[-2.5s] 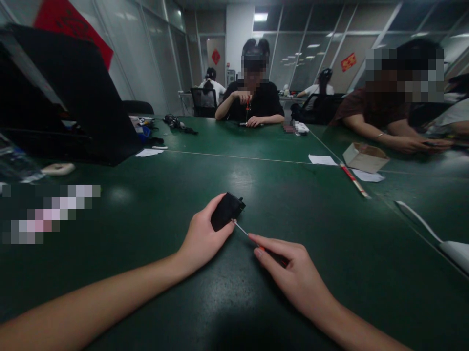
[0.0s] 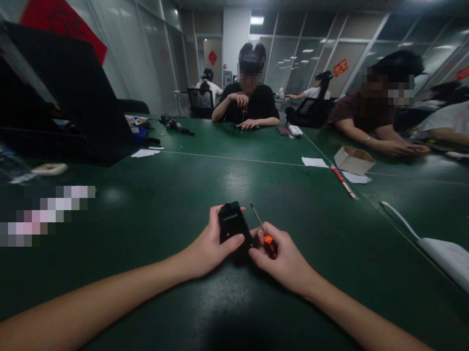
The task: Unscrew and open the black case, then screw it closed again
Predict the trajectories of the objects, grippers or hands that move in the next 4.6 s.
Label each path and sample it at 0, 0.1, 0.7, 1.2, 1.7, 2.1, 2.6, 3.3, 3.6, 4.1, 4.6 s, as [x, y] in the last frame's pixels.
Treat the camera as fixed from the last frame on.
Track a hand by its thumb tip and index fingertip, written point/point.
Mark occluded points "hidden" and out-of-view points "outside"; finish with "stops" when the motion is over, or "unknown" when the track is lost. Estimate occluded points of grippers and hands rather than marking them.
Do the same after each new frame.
orange and black screwdriver: [267, 238] [269, 234] [274, 222] [283, 232] [287, 233] [290, 232] [284, 234] [283, 234] [273, 239] [263, 239] [260, 240]
black case body with green circuit board: [234, 230] [236, 237] [232, 235] [231, 236] [231, 236] [231, 235] [230, 236] [229, 234] [230, 235] [235, 251] [233, 248]
flat black case lid: [234, 228] [237, 234] [232, 231] [231, 232] [231, 232] [231, 231] [230, 232] [229, 230] [230, 231] [236, 246] [234, 243]
left hand: [240, 234]/[235, 208] [239, 234]/[229, 202] [240, 241]/[239, 224] [241, 240]/[241, 224] [240, 240]/[240, 225] [240, 240]/[239, 225] [239, 240]/[237, 225] [237, 236]/[234, 223] [237, 236]/[235, 223] [241, 265]/[244, 236] [238, 262]/[239, 234]
right hand: [249, 250]/[263, 248] [254, 243]/[263, 243] [269, 228]/[261, 213] [283, 236]/[277, 227] [286, 236]/[285, 231] [288, 236]/[289, 230] [284, 230]/[281, 235] [282, 234]/[282, 237] [273, 241]/[272, 241] [266, 242]/[259, 232] [260, 246]/[250, 236]

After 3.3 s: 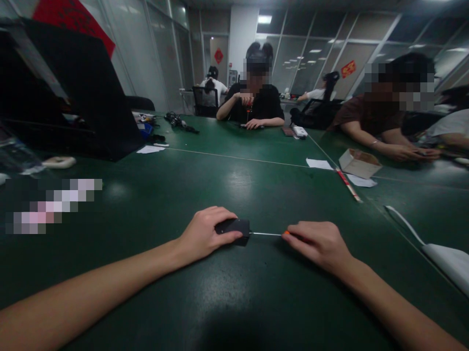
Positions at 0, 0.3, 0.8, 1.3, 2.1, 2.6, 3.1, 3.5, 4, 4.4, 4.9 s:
orange and black screwdriver: [287, 234] [276, 239] [267, 237] [265, 238] [267, 240] [274, 222] [272, 225] [270, 226] [281, 229] stops
black case body with green circuit board: [232, 232] [233, 232] [238, 249] [236, 245] [238, 249] [238, 249] [241, 248] [241, 243] [238, 232] [240, 234] [242, 230]
flat black case lid: [232, 228] [233, 228] [238, 244] [236, 241] [239, 245] [239, 244] [242, 243] [242, 237] [238, 225] [236, 227] [234, 214]
left hand: [240, 234]/[237, 221] [240, 234]/[238, 221] [244, 263]/[247, 234] [241, 259]/[242, 233] [243, 265]/[247, 233] [243, 263]/[247, 234] [247, 260]/[247, 235] [250, 253]/[246, 230] [243, 234]/[239, 219] [237, 238]/[240, 211] [231, 216]/[232, 207]
right hand: [285, 234]/[284, 237] [276, 241]/[274, 240] [269, 241]/[262, 231] [262, 245]/[253, 235] [267, 246]/[260, 234] [277, 227]/[274, 221] [272, 227]/[268, 221] [269, 225]/[265, 215] [254, 233]/[242, 216] [245, 242]/[242, 217] [249, 239]/[251, 207]

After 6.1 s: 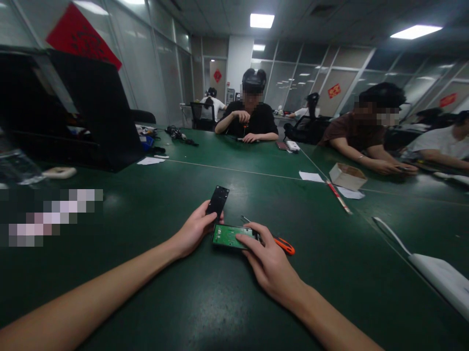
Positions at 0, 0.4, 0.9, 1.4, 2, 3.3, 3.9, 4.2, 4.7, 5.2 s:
black case body with green circuit board: [234, 238] [237, 232] [251, 235] [262, 235] [260, 237] [258, 240] [257, 237] [256, 237] [249, 238] [256, 234]
flat black case lid: [216, 206] [218, 205] [225, 215] [232, 221] [236, 222] [247, 234] [249, 228] [248, 229] [249, 234] [256, 231]
left hand: [221, 211]/[222, 207] [223, 226]/[224, 211] [231, 237]/[232, 220] [229, 223]/[236, 226] [234, 231]/[244, 223] [240, 252]/[245, 235] [242, 245]/[246, 228] [242, 245]/[245, 226] [243, 252]/[246, 225] [236, 233]/[243, 219]
right hand: [250, 250]/[236, 236] [253, 246]/[243, 227] [245, 248]/[259, 213] [258, 240]/[254, 224] [250, 244]/[257, 223] [246, 253]/[252, 227] [244, 250]/[252, 223] [244, 251]/[250, 225] [256, 234]/[254, 222] [261, 229]/[260, 216]

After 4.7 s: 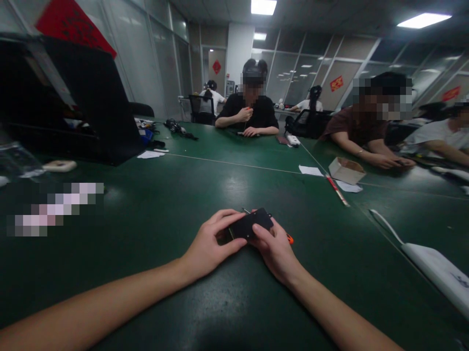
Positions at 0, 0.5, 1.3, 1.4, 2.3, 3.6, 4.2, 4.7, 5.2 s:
black case body with green circuit board: [250, 228] [256, 225] [241, 239] [241, 238] [236, 235] [235, 225] [233, 228] [233, 229] [234, 224]
flat black case lid: [250, 224] [256, 222] [241, 236] [241, 235] [236, 233] [237, 224] [234, 227] [233, 228] [235, 223]
left hand: [244, 241]/[247, 216] [237, 223]/[244, 211] [244, 233]/[249, 220] [243, 233]/[250, 221] [235, 221]/[233, 208] [241, 238]/[242, 245] [234, 223]/[241, 233] [238, 232]/[245, 225] [241, 241]/[245, 228]
right hand: [256, 224]/[254, 214] [261, 219]/[260, 208] [244, 233]/[243, 222] [245, 231]/[243, 222] [248, 229]/[244, 232] [229, 248]/[227, 248] [223, 252]/[225, 251] [224, 251]/[226, 254] [228, 247]/[229, 245]

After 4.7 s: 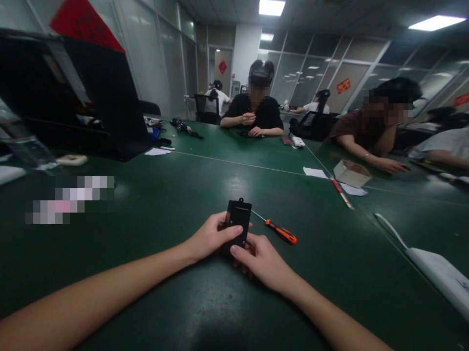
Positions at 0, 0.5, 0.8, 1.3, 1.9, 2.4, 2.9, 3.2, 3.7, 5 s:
orange and black screwdriver: [276, 228] [276, 228] [276, 228] [271, 223] [257, 232] [258, 230] [257, 231] [257, 234] [260, 238] [259, 235]
black case body with green circuit board: [237, 226] [239, 221] [241, 223] [229, 203] [220, 192] [220, 194] [220, 193] [220, 194] stops
flat black case lid: [238, 225] [240, 220] [242, 223] [231, 204] [223, 193] [225, 195] [225, 194] [228, 197] stops
left hand: [244, 229]/[249, 223] [246, 238]/[249, 226] [247, 260]/[254, 238] [238, 228]/[240, 216] [231, 210]/[227, 207] [231, 210]/[227, 209] stops
right hand: [228, 247]/[230, 250] [233, 243]/[234, 241] [234, 244]/[239, 248] [256, 234]/[256, 230] [254, 233]/[247, 225] [254, 232]/[248, 227] [252, 231]/[245, 227] [252, 229]/[243, 226] [252, 234]/[243, 228] [251, 235]/[247, 227]

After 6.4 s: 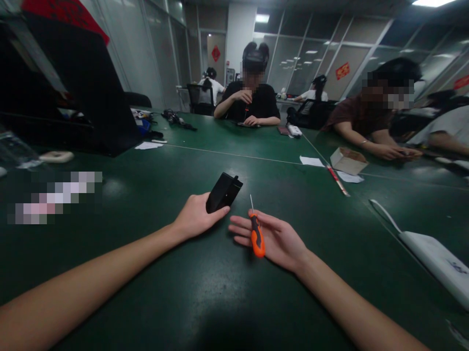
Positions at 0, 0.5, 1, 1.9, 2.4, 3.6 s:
orange and black screwdriver: [255, 228] [259, 241] [262, 240] [257, 240] [257, 243] [256, 236]
right hand: [256, 216]/[249, 214] [254, 228]/[245, 229] [255, 228]/[251, 229] [253, 228]/[246, 232] [251, 231]/[240, 230] [249, 220]/[238, 216]

